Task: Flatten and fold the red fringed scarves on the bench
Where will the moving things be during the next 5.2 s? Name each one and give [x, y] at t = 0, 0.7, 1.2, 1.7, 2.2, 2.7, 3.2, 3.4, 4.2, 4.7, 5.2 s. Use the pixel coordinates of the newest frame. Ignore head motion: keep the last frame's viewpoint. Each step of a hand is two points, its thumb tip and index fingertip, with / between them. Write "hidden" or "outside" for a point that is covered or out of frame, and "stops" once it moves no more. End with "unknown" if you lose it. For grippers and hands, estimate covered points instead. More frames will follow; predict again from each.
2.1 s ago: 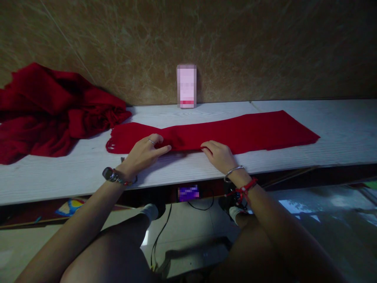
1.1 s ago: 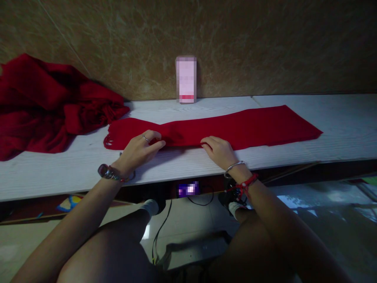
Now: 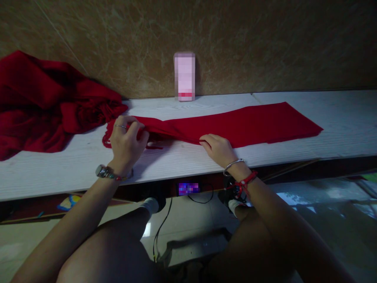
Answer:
left hand: [143, 131]/[145, 127] [136, 129]/[138, 125] [139, 127]/[138, 123] [133, 124]/[137, 121] [151, 140]/[153, 136] [131, 114]/[132, 111] [123, 127]/[128, 129] [127, 138]/[129, 136] [118, 119]/[117, 112] [136, 145]/[142, 132] [152, 141]/[156, 138]

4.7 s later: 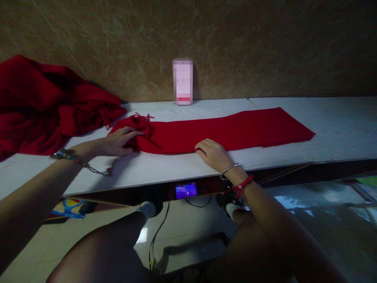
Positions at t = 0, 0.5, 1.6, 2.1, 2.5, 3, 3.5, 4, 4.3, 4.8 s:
left hand: [134, 148]/[141, 135] [150, 145]/[154, 141] [86, 123]/[95, 119] [158, 147]/[164, 137] [164, 154]/[172, 150] [169, 150]/[170, 152] [171, 153]/[172, 153] [170, 158]/[173, 159] [171, 158]/[174, 157] [175, 151]/[183, 147]
right hand: [197, 149]/[194, 153] [198, 149]/[194, 152] [197, 149]/[193, 153] [199, 151]/[192, 154] [201, 149]/[192, 152] [196, 151]/[192, 153] [186, 151]/[184, 155] [184, 155]/[181, 157] [184, 155]/[182, 159] [190, 159]/[180, 161]

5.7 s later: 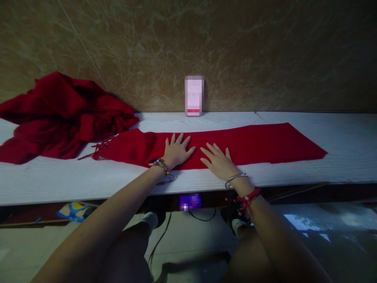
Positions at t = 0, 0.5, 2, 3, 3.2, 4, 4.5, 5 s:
right hand: [202, 156]/[199, 147] [222, 155]/[224, 144] [230, 152]/[231, 143] [185, 168]/[178, 169] [185, 166]/[177, 167] [188, 171]/[181, 171] stops

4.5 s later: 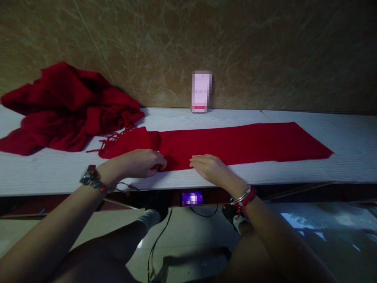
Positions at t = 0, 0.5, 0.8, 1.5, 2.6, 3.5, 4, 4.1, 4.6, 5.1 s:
left hand: [153, 168]/[158, 173] [170, 166]/[176, 161] [172, 164]/[177, 153] [183, 157]/[183, 142] [191, 158]/[191, 146] [176, 156]/[177, 143] [181, 157]/[182, 146] [181, 155]/[181, 145] [176, 157]/[176, 144] [171, 161]/[167, 143]
right hand: [194, 167]/[187, 167] [194, 166]/[187, 168] [194, 166]/[186, 169] [194, 156]/[192, 146] [199, 162]/[197, 150] [191, 160]/[194, 143] [194, 153]/[199, 139] [193, 155]/[199, 138] [181, 165]/[185, 144] [182, 154]/[185, 139]

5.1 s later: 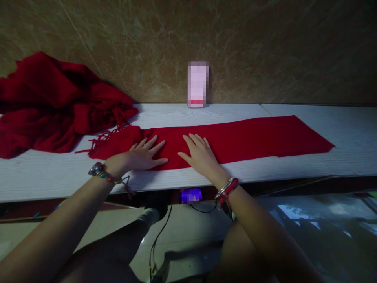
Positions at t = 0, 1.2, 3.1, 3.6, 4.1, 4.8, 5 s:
left hand: [168, 159]/[163, 141] [189, 154]/[186, 139] [109, 126]/[114, 124] [127, 128]/[126, 127] unknown
right hand: [179, 152]/[182, 136] [203, 145]/[207, 133] [206, 150]/[203, 141] stops

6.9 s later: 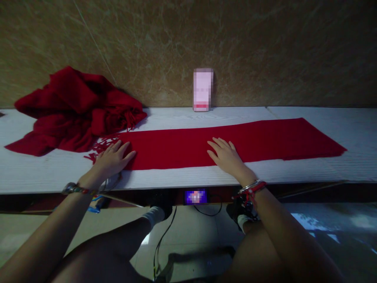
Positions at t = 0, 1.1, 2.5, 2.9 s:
red fringed scarf: [216, 145] [215, 146] [202, 148] [201, 147]
left hand: [132, 151]/[127, 144] [117, 162]/[128, 158] [117, 162]/[123, 159] [115, 161]/[123, 160]
right hand: [209, 151]/[207, 143] [209, 151]/[207, 143] [141, 136]/[139, 135] [136, 130]/[133, 128]

